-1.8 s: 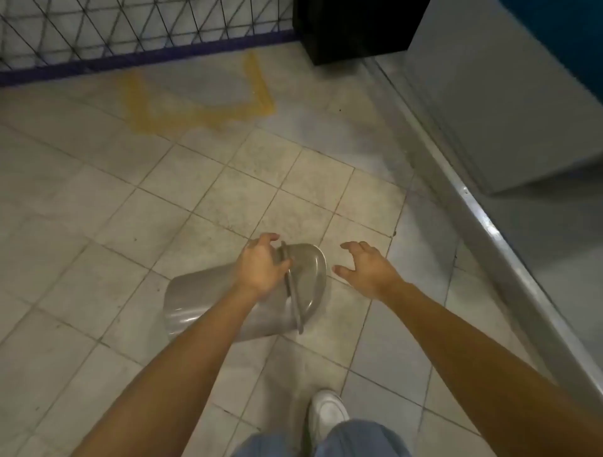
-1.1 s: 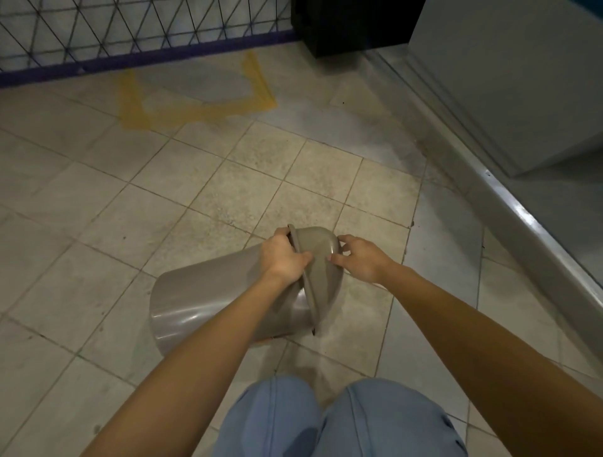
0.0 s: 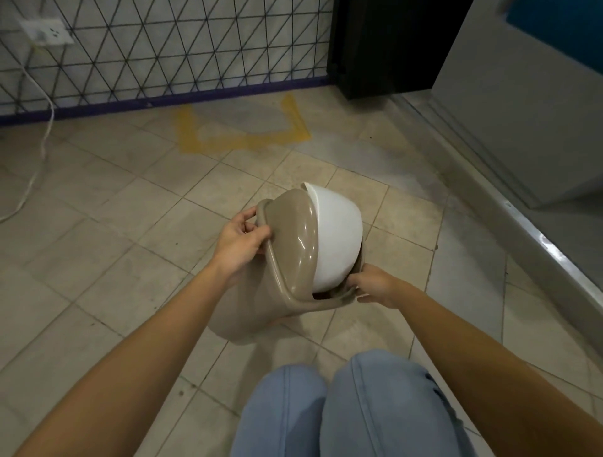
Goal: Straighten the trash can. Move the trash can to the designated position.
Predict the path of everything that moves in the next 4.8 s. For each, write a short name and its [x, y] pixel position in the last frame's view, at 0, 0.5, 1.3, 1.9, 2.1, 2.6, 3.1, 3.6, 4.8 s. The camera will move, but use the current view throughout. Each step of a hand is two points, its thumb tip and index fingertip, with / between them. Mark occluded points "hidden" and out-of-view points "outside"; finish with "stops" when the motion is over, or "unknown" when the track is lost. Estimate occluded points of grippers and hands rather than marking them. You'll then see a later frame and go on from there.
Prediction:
beige trash can with white swing lid: [287, 264] [284, 256] [277, 257] [275, 257] [275, 257] [274, 227] [278, 197] [282, 173] [268, 135]
left hand: [269, 232]/[261, 209] [236, 231]/[236, 213] [218, 251]/[220, 232] [238, 268]/[212, 232] [262, 312]/[216, 236] [258, 265]/[221, 204] [259, 228]/[226, 181] [261, 205]/[233, 161] [254, 162]/[225, 129]
right hand: [343, 282]/[346, 276] [336, 272]/[337, 265] [320, 282]/[333, 249] [310, 299]/[322, 215] [310, 299]/[322, 212] [302, 263]/[323, 187] [303, 227]/[321, 164] [305, 201]/[320, 142] [287, 160]/[309, 117]

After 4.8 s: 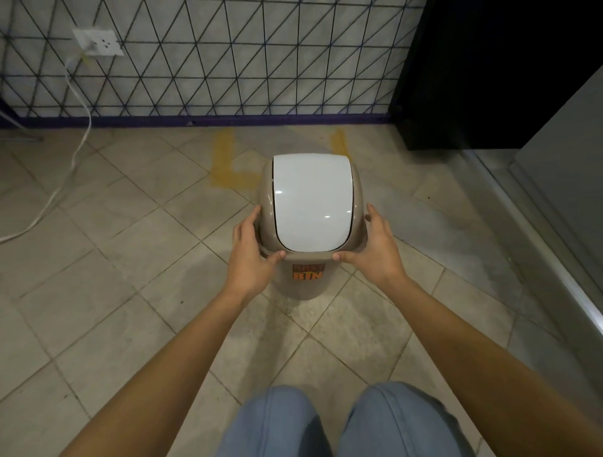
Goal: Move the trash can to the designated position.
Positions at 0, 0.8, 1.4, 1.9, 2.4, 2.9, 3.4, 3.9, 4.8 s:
beige trash can with white swing lid: [310, 222] [310, 202] [293, 171] [280, 144] [279, 129] [279, 120] [281, 103] [278, 87] [279, 70]
left hand: [285, 252]/[257, 204] [285, 232]/[254, 202] [269, 197]/[242, 172] [258, 165]/[233, 146] [262, 147]/[238, 120] [263, 143]/[243, 111] [267, 126]/[247, 98] [266, 109]/[248, 82] [265, 87]/[247, 70]
right hand: [329, 256]/[367, 201] [330, 233]/[353, 198] [311, 198]/[330, 166] [297, 166]/[316, 140] [298, 152]/[318, 113] [297, 144]/[314, 106] [296, 125]/[314, 91] [293, 108]/[310, 75] [292, 88]/[313, 65]

